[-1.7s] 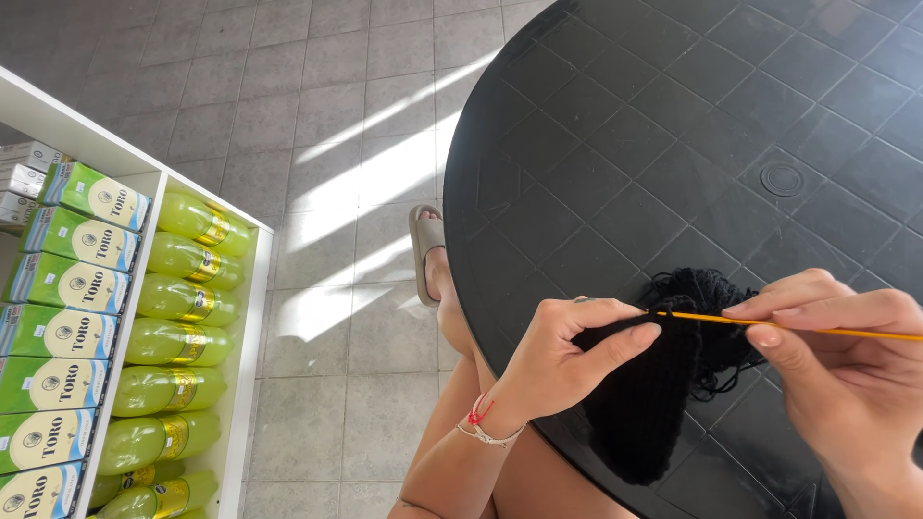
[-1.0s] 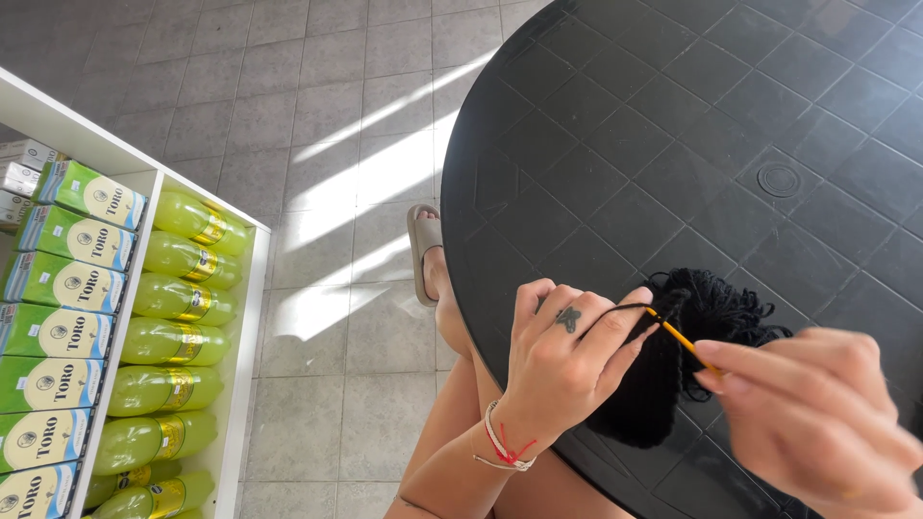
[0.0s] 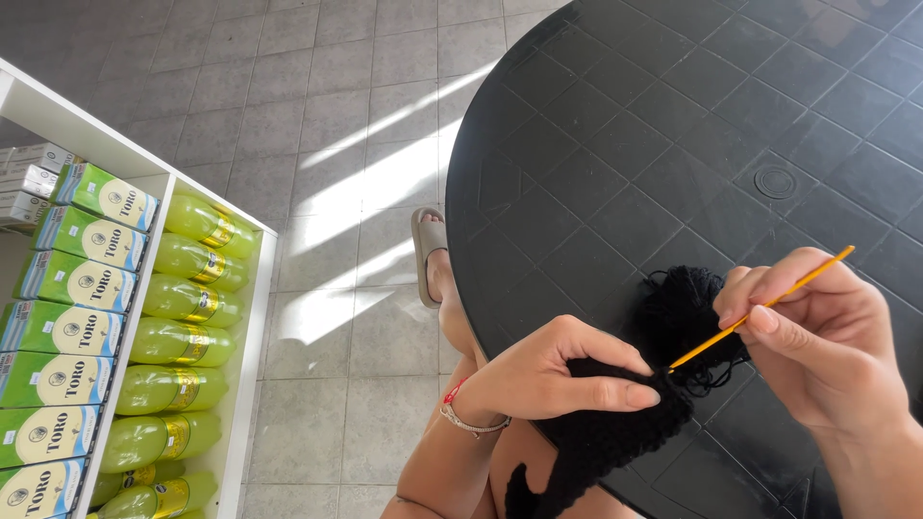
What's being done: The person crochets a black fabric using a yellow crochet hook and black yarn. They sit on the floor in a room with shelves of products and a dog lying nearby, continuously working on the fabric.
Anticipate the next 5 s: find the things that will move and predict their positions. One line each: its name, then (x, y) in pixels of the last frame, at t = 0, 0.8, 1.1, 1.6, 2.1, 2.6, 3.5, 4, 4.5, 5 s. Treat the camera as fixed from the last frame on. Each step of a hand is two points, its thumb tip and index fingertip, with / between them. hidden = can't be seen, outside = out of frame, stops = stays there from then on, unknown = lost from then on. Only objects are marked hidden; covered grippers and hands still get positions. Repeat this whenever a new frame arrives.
yellow crochet hook: (757, 310) (729, 383) (705, 344) (775, 300) (682, 343) (774, 312) (789, 353) (686, 361) (803, 319) (724, 400)
black crocheted fabric: (606, 425) (633, 394) (640, 385) (642, 376) (652, 382) (645, 420) (637, 403) (642, 392) (652, 386) (639, 341)
left hand: (651, 397)/(644, 411) (662, 348)/(653, 342) (662, 340)/(673, 324) (650, 327)/(661, 321) (660, 319)/(670, 295) (666, 385)/(669, 388) (664, 357)/(676, 342) (666, 338)/(671, 328) (656, 334)/(660, 340) (651, 322)/(651, 297)
right hand: (756, 315)/(761, 310) (713, 372)/(733, 382) (691, 336)/(707, 355) (756, 309)/(774, 299) (684, 345)/(692, 360) (763, 323)/(778, 313) (764, 354)/(794, 344) (687, 359)/(695, 369) (776, 324)/(802, 315) (703, 378)/(718, 386)

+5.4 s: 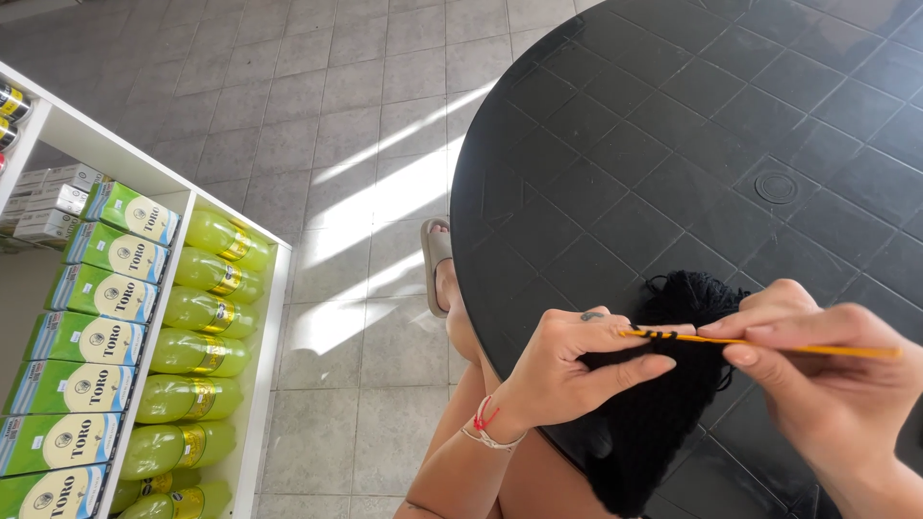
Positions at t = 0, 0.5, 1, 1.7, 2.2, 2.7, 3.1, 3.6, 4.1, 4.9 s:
yellow crochet hook: (753, 343) (721, 314) (754, 322) (674, 354) (748, 314) (676, 366) (754, 344) (727, 316) (685, 327) (704, 314)
black crocheted fabric: (649, 418) (605, 443) (619, 407) (634, 391) (643, 375) (652, 374) (653, 426) (613, 448) (651, 399) (657, 368)
left hand: (665, 366)/(678, 337) (644, 415)/(633, 418) (646, 359)/(647, 351) (646, 337)/(648, 334) (642, 337)/(645, 327) (648, 330)/(654, 312) (657, 382)/(627, 393) (644, 412)/(642, 413) (646, 342)/(645, 337) (631, 350)/(630, 350)
right hand: (733, 352)/(757, 343) (722, 313)/(719, 305) (732, 327)/(748, 318) (667, 349)/(687, 366) (734, 322)/(749, 314) (684, 362)/(695, 376) (747, 354)/(761, 341) (726, 317)/(724, 310) (683, 341)/(691, 331) (700, 320)/(703, 313)

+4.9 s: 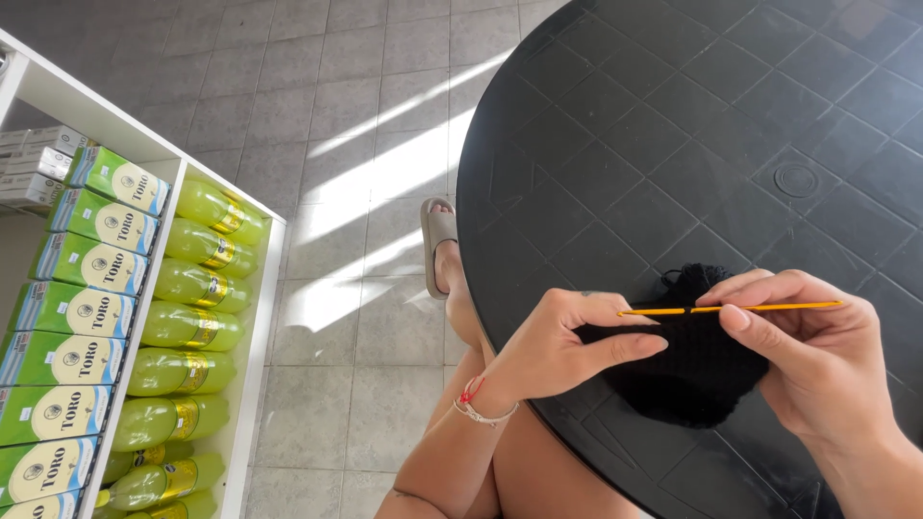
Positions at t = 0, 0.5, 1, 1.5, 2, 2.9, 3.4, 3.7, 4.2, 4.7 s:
yellow crochet hook: (731, 308) (815, 328) (744, 377) (810, 324) (720, 381) (743, 333) (801, 356) (755, 421) (784, 346) (782, 319)
black crocheted fabric: (681, 363) (696, 381) (677, 370) (689, 378) (689, 353) (661, 459) (658, 388) (660, 371) (693, 366) (686, 348)
left hand: (657, 346)/(655, 345) (668, 352)/(685, 329) (678, 355)/(684, 323) (672, 362)/(682, 345) (680, 351)/(693, 327) (651, 436)/(674, 426) (668, 372)/(680, 356) (670, 353)/(671, 337) (670, 354)/(667, 359) (677, 351)/(676, 336)
right hand: (726, 315)/(730, 307) (833, 326)/(839, 317) (728, 362)/(749, 371) (822, 325)/(824, 320) (723, 387)/(735, 391) (745, 322)/(741, 328) (788, 356)/(804, 346) (736, 393)/(745, 395) (772, 350)/(795, 343) (783, 324)/(791, 320)

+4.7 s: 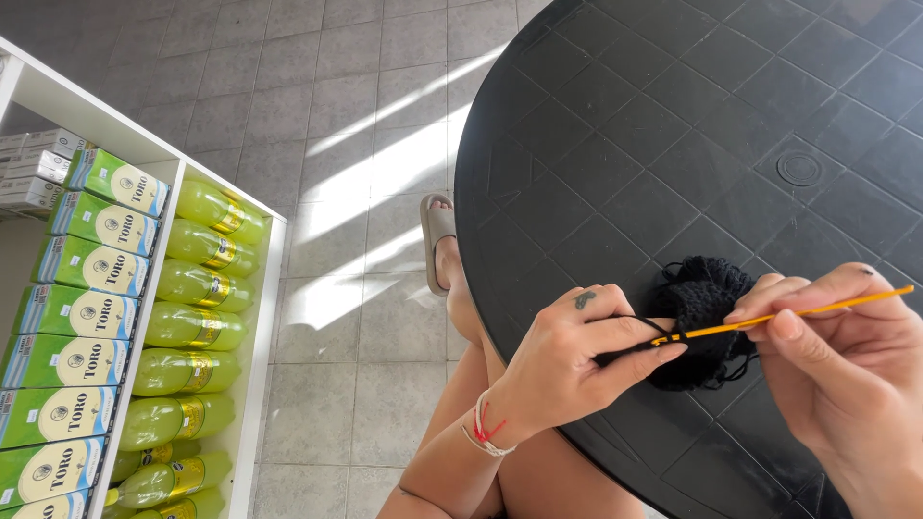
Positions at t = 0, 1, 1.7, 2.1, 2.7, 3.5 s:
yellow crochet hook: (782, 316) (814, 336) (688, 324) (685, 288) (599, 222) (575, 226)
black crocheted fabric: (684, 346) (703, 447) (648, 398) (631, 371) (603, 322) (588, 325)
left hand: (674, 349)/(673, 333) (678, 432)/(688, 425) (658, 360)/(623, 372) (634, 306)/(636, 305) (579, 237)/(580, 247) (568, 231)/(555, 257)
right hand: (783, 320)/(790, 316) (815, 344)/(813, 333) (692, 327)/(681, 325) (668, 302)/(680, 293) (618, 452)/(594, 386) (556, 431)/(549, 382)

